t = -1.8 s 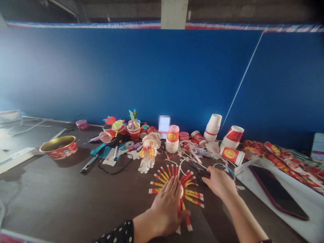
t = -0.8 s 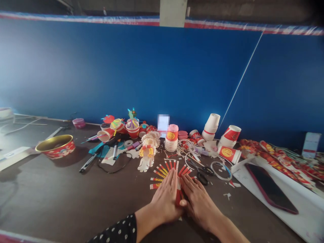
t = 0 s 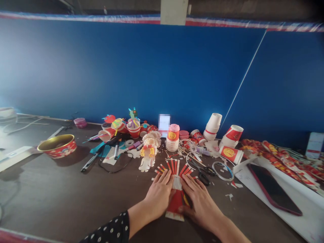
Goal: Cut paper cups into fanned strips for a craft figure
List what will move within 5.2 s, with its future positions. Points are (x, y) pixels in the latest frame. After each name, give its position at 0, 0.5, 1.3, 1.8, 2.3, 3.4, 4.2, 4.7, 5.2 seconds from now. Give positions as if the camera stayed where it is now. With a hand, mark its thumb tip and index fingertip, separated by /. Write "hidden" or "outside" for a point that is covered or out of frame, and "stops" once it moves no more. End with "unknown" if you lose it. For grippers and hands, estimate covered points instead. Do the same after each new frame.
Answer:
left hand: (174, 189)/(174, 176) (177, 189)/(175, 184) (174, 181)/(177, 180) (175, 183)/(174, 186) (174, 182)/(177, 179) unknown
right hand: (182, 205)/(180, 180) (176, 205)/(178, 185) (178, 196)/(176, 178) (174, 202)/(177, 185) (186, 179)/(181, 178) (182, 189)/(177, 187) (189, 195)/(179, 188) stops

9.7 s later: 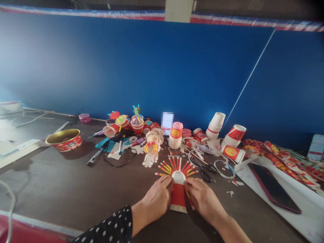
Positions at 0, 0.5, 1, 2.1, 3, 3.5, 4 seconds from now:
left hand: (173, 192)/(177, 187) (172, 191)/(177, 187) (171, 191)/(176, 185) (169, 198)/(177, 181) (173, 196)/(173, 190) (175, 180)/(175, 175) (176, 181)/(174, 182)
right hand: (189, 190)/(181, 186) (189, 190)/(181, 186) (189, 190)/(183, 187) (189, 188)/(182, 181) (187, 186)/(182, 185) (185, 183)/(182, 178) (179, 184)/(183, 183)

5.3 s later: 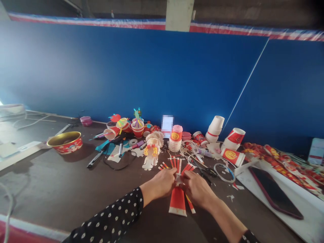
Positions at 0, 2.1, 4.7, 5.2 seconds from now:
left hand: (177, 181)/(175, 183) (175, 176)/(179, 177) unknown
right hand: (180, 183)/(183, 185) (186, 180)/(175, 175) (180, 173)/(180, 173) (180, 174)/(179, 174)

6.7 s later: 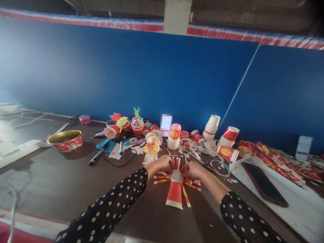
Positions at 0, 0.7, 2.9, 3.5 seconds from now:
left hand: (172, 174)/(174, 172) (172, 178)/(173, 172) (176, 184)/(176, 173) (175, 171)/(176, 171)

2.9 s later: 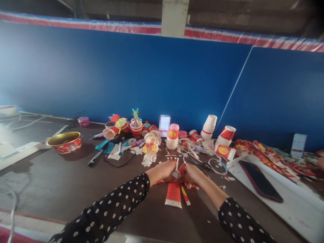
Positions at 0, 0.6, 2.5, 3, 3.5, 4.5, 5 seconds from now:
red and white paper cup cut into fanned strips: (176, 175) (176, 176) hidden (180, 171) (186, 178) (181, 153) (181, 155)
black-handled scissors: (201, 166) (200, 164) (196, 158) (200, 156) (201, 156) stops
left hand: (175, 184)/(175, 173) (174, 172)/(174, 171) unknown

